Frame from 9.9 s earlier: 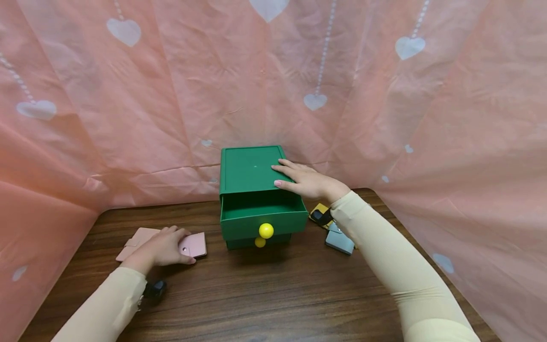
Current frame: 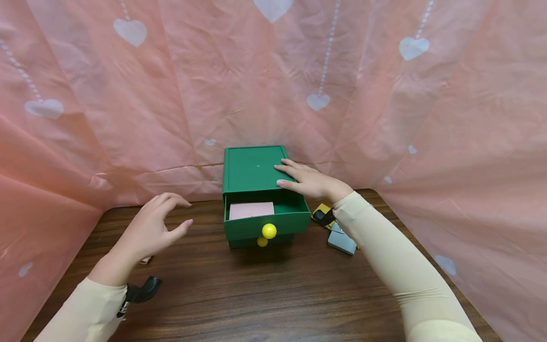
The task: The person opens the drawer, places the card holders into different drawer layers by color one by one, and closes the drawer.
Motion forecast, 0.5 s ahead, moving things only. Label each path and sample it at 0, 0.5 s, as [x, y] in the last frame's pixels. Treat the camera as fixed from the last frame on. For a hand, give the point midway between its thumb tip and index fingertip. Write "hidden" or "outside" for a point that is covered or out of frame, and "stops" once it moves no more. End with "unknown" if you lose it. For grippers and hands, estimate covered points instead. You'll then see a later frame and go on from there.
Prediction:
left hand: [196, 215] [184, 219]

